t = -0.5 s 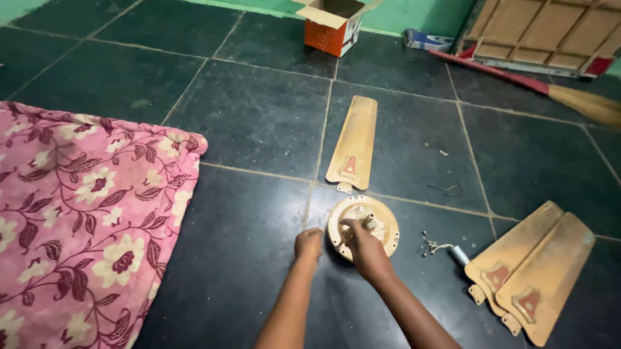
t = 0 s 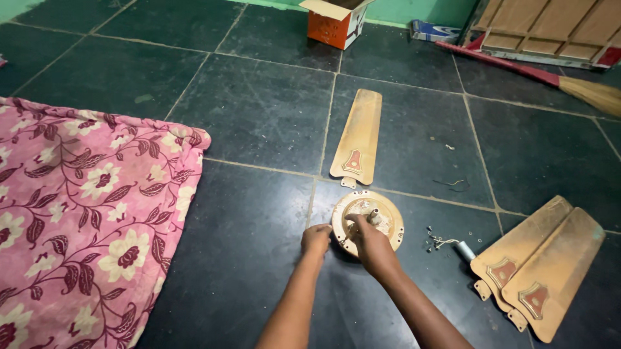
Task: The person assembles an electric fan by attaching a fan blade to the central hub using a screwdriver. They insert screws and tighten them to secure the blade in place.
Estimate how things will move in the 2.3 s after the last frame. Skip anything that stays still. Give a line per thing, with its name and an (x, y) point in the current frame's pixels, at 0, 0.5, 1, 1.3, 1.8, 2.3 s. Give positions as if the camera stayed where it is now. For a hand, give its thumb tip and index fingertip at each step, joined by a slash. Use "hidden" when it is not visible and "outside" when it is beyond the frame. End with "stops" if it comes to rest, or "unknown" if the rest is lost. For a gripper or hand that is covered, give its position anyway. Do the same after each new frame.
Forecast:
left hand: (331, 227)/(331, 225) (330, 224)/(328, 217) (342, 239)/(343, 228) (336, 227)/(338, 218) (335, 225)/(330, 199) (351, 234)/(346, 214)
right hand: (354, 236)/(350, 218) (350, 237)/(350, 228) (343, 235)/(354, 228) (337, 228)/(344, 224) (339, 226)/(338, 214) (350, 226)/(352, 220)

